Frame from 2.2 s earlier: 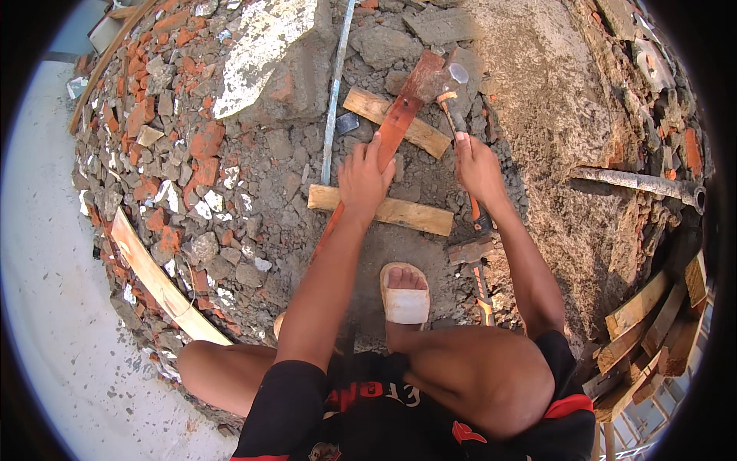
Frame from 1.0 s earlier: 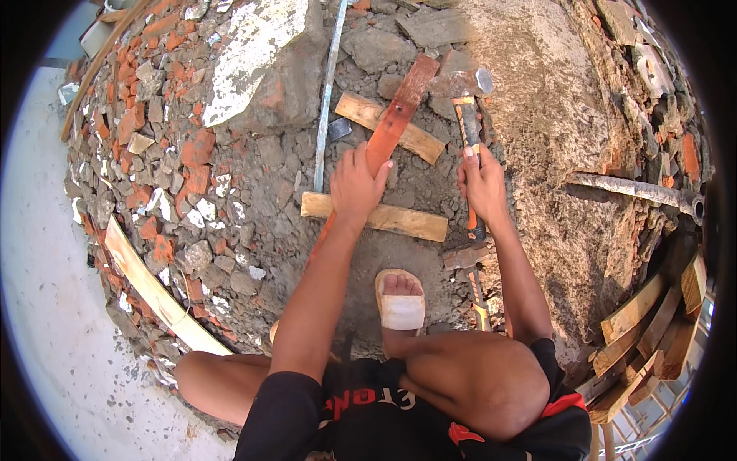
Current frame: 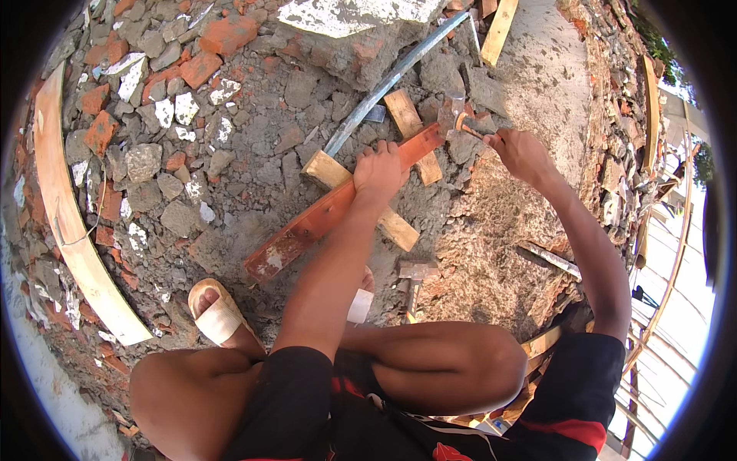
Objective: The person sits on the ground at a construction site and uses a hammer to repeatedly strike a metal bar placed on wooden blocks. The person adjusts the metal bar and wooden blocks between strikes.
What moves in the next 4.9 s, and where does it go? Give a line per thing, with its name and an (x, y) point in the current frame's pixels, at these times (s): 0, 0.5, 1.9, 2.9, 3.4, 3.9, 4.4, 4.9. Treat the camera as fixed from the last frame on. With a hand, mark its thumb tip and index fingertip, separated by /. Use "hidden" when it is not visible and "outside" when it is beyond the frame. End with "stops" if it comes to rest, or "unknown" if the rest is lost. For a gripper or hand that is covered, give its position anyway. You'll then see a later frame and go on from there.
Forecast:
sledge hammer with orange and black handle: (470, 130) (492, 137) (461, 166) (527, 163) (540, 173) (557, 198) (573, 188) (525, 169)
long reddish wooden beam: (351, 194) (358, 188) (361, 182) (362, 180) (359, 174) stops
right hand: (488, 139)/(505, 147) (494, 153)/(507, 163) (463, 184)/(477, 189) (507, 163)/(496, 170) (522, 177)/(505, 181) (545, 200)/(527, 196) (561, 189)/(543, 189) (518, 179)/(505, 193)

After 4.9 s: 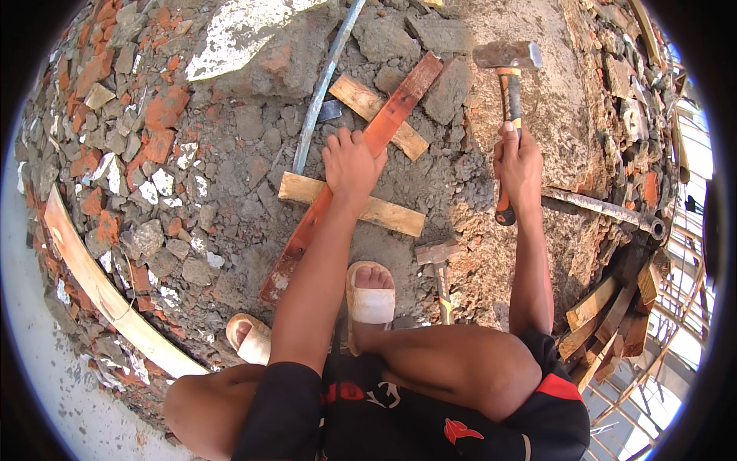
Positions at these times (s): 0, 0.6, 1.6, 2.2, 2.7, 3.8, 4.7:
sledge hammer with orange and black handle: (511, 109) (503, 87) (442, 131) (451, 119) (443, 175) stops
long reddish wooden beam: (343, 171) (346, 172) (356, 172) (348, 176) (355, 148) (320, 145) (668, 294)
left hand: (382, 153)/(358, 139) (384, 151)/(359, 138) (388, 152)/(363, 139) (387, 152)/(363, 140) (382, 150)/(357, 133) (224, 97)/(315, 51) (294, 116)/(323, 101)
right hand: (509, 123)/(502, 145) (502, 104)/(491, 125) (437, 138)/(442, 146) (447, 133)/(447, 144) (456, 189)/(461, 187) (355, 322)/(348, 293) (640, 314)/(645, 300)

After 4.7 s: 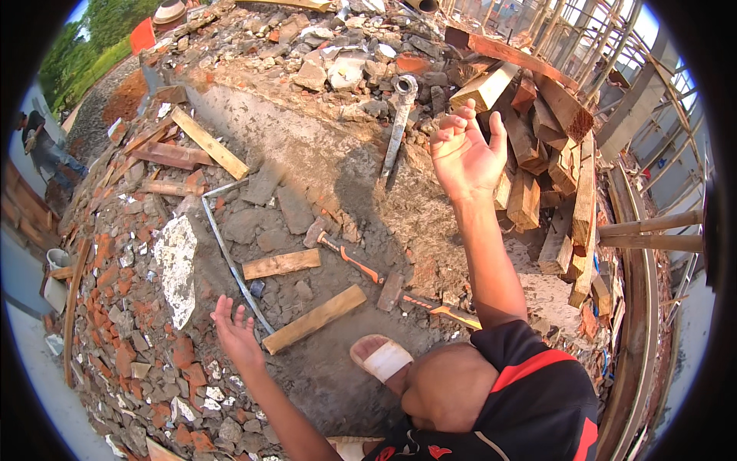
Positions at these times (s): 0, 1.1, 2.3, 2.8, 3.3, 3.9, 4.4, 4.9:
long pale yellow wooden plank: (210, 143) (210, 143) (193, 141) (268, 230) (272, 242) (525, 43) (537, 45) (517, 36)
left hand: (211, 314)/(223, 296) (290, 308)/(283, 308) (296, 313)/(291, 313) (288, 308)/(284, 307) stops
right hand: (494, 114)/(473, 107) (313, 284)/(315, 281) (240, 181)/(244, 166) (326, 309)/(315, 312) (342, 311)/(338, 315) (560, 125)/(488, 69) (570, 82)/(540, 45) (558, 59)/(507, 42)

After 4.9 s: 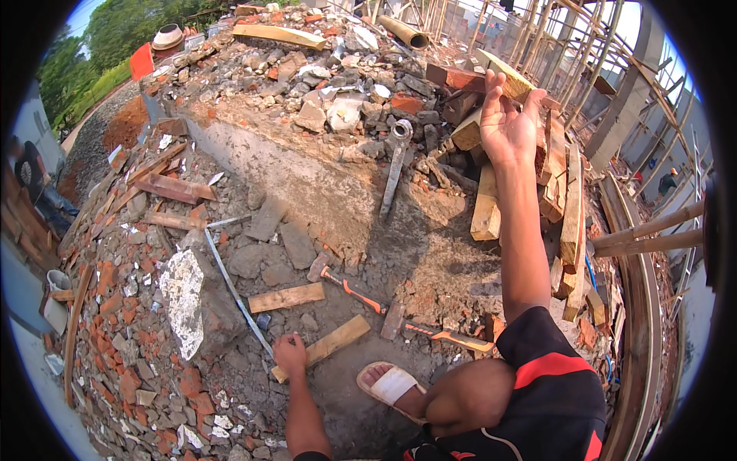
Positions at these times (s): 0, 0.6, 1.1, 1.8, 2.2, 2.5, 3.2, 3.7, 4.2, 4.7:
long pale yellow wooden plank: (507, 75) (490, 62) (482, 53) hidden hidden hidden hidden hidden hidden hidden
short brown timber with nails: (174, 221) (174, 221) (174, 221) (174, 221) (174, 221) (174, 227) (170, 197) (307, 238) (308, 325) (306, 317)
left hand: (295, 336)/(292, 340) (294, 335)/(291, 340) (296, 337)/(293, 340) (303, 341)/(299, 343) (306, 347)/(300, 346) (309, 347)/(301, 343) (308, 347)/(302, 344) (277, 343)/(280, 340) (292, 356)/(283, 353) (329, 335)/(296, 327)
right hand: (544, 93)/(497, 80) (505, 56)/(474, 60) (378, 199)/(372, 192) (309, 333)/(306, 325) (240, 267)/(236, 263) (205, 227)/(211, 223) (177, 187)/(186, 172) (271, 170)/(279, 162) (302, 278)/(306, 271) (354, 300)/(356, 286)

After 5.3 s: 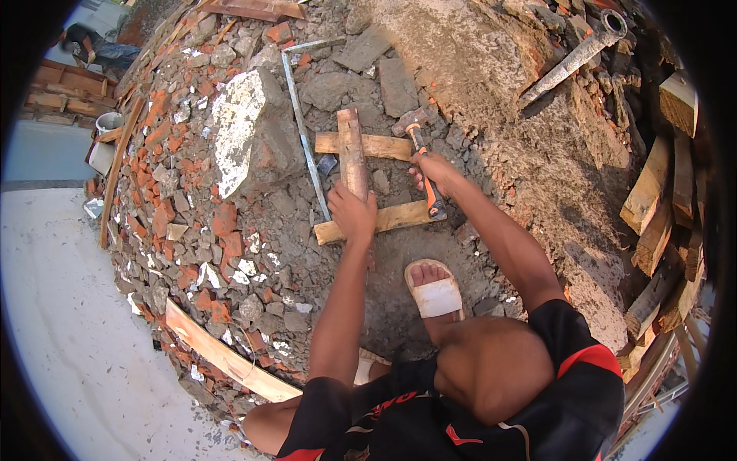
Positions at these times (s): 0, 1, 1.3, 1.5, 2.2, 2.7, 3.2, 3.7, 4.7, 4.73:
sledge hammer with orange and black handle: (421, 156) (387, 156) (388, 100) (389, 158) (380, 109) (358, 149) (371, 155) (379, 164) (402, 163) (404, 161)
left hand: (371, 194)/(337, 181) (380, 195)/(351, 186) (378, 197)/(348, 189) (385, 194)/(354, 185) (378, 195)/(348, 187) (378, 189)/(346, 183) (378, 190)/(348, 183) stops
right hand: (412, 158)/(414, 164) (395, 170)/(409, 167) (384, 133)/(400, 133) (397, 170)/(411, 169) (386, 141)/(402, 138) (369, 170)/(384, 165) (380, 172)/(394, 166) (387, 184)/(401, 180) (403, 175)/(406, 191) (405, 173)/(407, 189)

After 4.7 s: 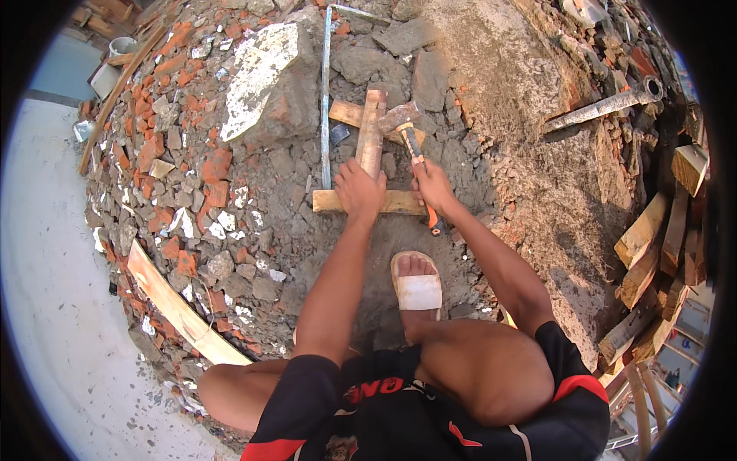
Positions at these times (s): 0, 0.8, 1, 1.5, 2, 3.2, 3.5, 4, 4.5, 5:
sledge hammer with orange and black handle: (412, 150) (425, 76) (464, 41) (435, 20) (419, 93) (415, 116) (449, 51) (467, 50) (414, 113) (430, 136)
left hand: (382, 174)/(353, 162) (380, 172)/(353, 162) (382, 175)/(354, 163) (383, 175)/(355, 165) (384, 170)/(357, 160) (386, 175)/(359, 165) (385, 174)/(358, 166) (386, 173)/(359, 166) (385, 171)/(360, 165) (367, 168)/(341, 163)
right hand: (413, 160)/(410, 177) (424, 92)/(428, 104) (439, 62)/(437, 72) (422, 42)/(428, 64) (417, 110)/(426, 122) (423, 126)/(428, 152) (456, 64)/(426, 90) (477, 55)/(448, 81) (418, 118)/(418, 141) (436, 145)/(433, 168)

